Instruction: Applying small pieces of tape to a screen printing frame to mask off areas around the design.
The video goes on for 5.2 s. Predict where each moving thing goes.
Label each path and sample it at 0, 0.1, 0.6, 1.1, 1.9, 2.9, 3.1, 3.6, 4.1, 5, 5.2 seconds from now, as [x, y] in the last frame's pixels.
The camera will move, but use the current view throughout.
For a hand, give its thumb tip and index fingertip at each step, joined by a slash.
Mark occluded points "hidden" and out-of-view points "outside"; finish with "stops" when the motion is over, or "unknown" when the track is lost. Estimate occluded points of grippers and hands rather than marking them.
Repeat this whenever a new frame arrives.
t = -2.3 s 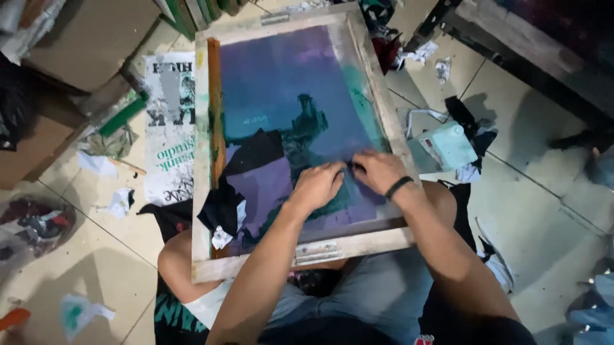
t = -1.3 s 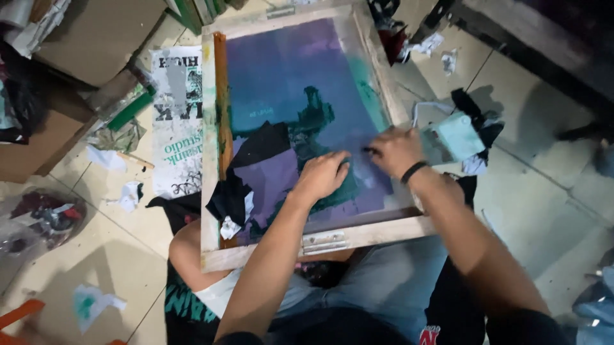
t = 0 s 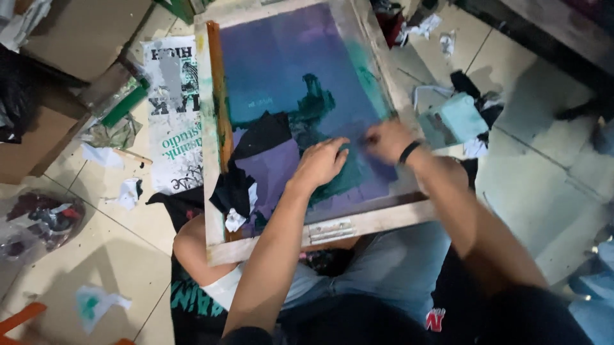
small black cloth wad: [370, 140] [370, 138] [366, 141] [379, 161] [363, 135] [367, 160] [357, 137] [358, 146] [359, 151] [369, 139] [367, 136]
right hand: [367, 147]/[367, 142] [365, 144]/[366, 140] [367, 139]/[365, 139] [379, 161]/[379, 163] [363, 137]/[361, 131] [369, 166]/[365, 166] [359, 138]/[356, 134] [360, 147]/[358, 145] [360, 159]/[360, 154] [363, 143]/[364, 139] [367, 138]/[365, 136]

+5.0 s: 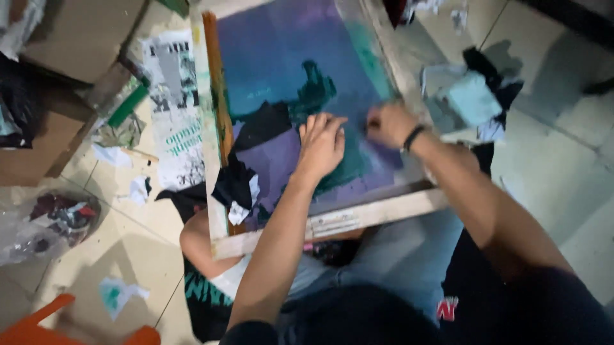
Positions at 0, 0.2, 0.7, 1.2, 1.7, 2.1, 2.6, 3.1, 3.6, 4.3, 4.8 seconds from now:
small black cloth wad: [372, 125] [370, 122] [372, 124] [372, 124] [386, 91] [387, 111] [388, 138] [383, 157] [385, 175] [362, 127] [365, 133]
left hand: [341, 134]/[345, 125] [339, 131]/[343, 123] [339, 132]/[340, 123] [337, 131]/[341, 122] [343, 131]/[346, 119] [346, 134]/[349, 125] [351, 140]/[357, 129] [348, 137]/[351, 125] stops
right hand: [366, 130]/[368, 125] [369, 124]/[368, 122] [372, 127]/[376, 125] [373, 126]/[373, 121] [391, 92]/[390, 87] [394, 107]/[385, 104] [389, 146]/[381, 131] [384, 156]/[381, 154] [387, 173]/[384, 172] [365, 122]/[368, 122] [369, 136]/[371, 131]

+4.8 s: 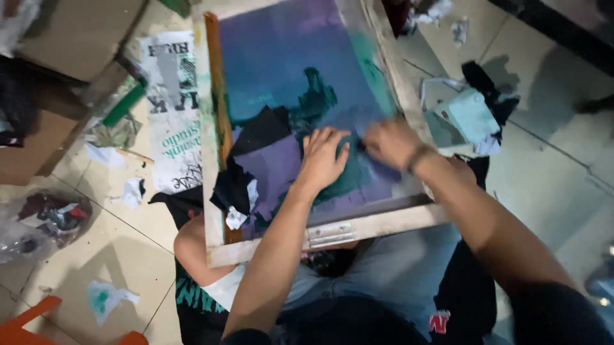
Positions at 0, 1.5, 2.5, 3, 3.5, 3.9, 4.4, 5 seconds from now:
small black cloth wad: [364, 145] [356, 139] [359, 110] [385, 179] [376, 168] [372, 141] [353, 111] [386, 194]
left hand: [347, 147]/[349, 135] [345, 149]/[345, 138] [344, 147]/[345, 137] [354, 155]/[361, 145] [342, 147]/[349, 138] [347, 148]/[354, 139] [345, 151]/[351, 142] [341, 150]/[346, 140]
right hand: [367, 148]/[369, 143] [360, 143]/[360, 141] [360, 104]/[364, 108] [396, 181]/[388, 175] [377, 174]/[376, 168] [370, 146]/[370, 140] [352, 113]/[351, 108] [383, 194]/[381, 189]

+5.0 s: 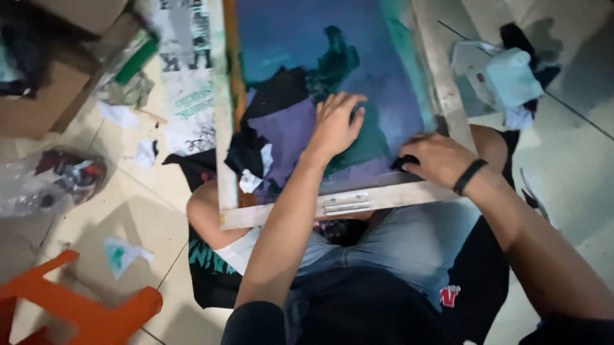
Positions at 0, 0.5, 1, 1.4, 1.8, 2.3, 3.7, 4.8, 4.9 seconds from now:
small black cloth wad: [405, 162] [369, 168] [404, 163] [417, 161] [399, 157] [391, 163] [368, 118] [360, 113] [361, 112]
left hand: [361, 112]/[367, 102] [336, 165]/[342, 156] [340, 169]/[346, 162] [336, 165]/[342, 155] [328, 164]/[334, 156] [336, 164]/[341, 154] [359, 122]/[358, 110] [347, 111]/[350, 103] [348, 113]/[350, 106]
right hand: [402, 162]/[399, 158] [367, 173]/[365, 168] [401, 168]/[400, 161] [409, 168]/[408, 161] [403, 158]/[400, 157] [389, 170]/[389, 163] [371, 113]/[374, 103] [370, 116]/[371, 113] [371, 114]/[372, 111]

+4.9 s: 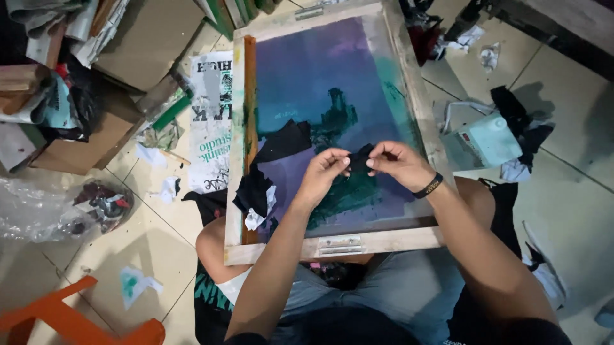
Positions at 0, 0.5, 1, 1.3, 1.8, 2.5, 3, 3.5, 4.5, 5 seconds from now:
small black cloth wad: [360, 160] [365, 155] [358, 162] [362, 163] [373, 130] [373, 131] [358, 134] [358, 136] [357, 133] [357, 150]
left hand: [347, 160]/[350, 154] [355, 167]/[352, 161] [345, 157]/[347, 157] [349, 157]/[353, 155] [344, 163]/[348, 158] [347, 165]/[351, 162] [352, 155]/[350, 145] [347, 159]/[344, 148] [344, 156]/[342, 144] [348, 159]/[349, 144]
right hand: [368, 162]/[369, 159] [361, 165]/[368, 161] [359, 170]/[366, 156] [363, 171]/[370, 158] [386, 129]/[390, 131] [371, 129]/[373, 130] [359, 131]/[356, 131] [361, 131]/[361, 139] [362, 131]/[355, 130] [365, 150]/[360, 153]

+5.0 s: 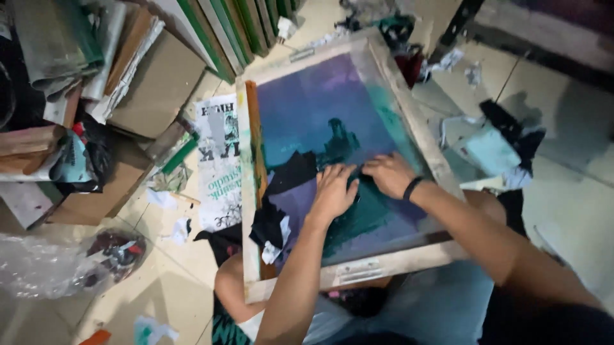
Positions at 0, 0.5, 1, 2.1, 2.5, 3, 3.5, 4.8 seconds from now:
small black cloth wad: [363, 172] [368, 167] [357, 153] [358, 150] [361, 147] [358, 150] [346, 156] [354, 166]
right hand: [371, 171]/[366, 175] [374, 163]/[364, 165] [364, 150]/[353, 152] [363, 147]/[355, 142] [362, 147]/[362, 147] [364, 151]/[364, 145] [352, 158]/[346, 151] [363, 162]/[359, 161]

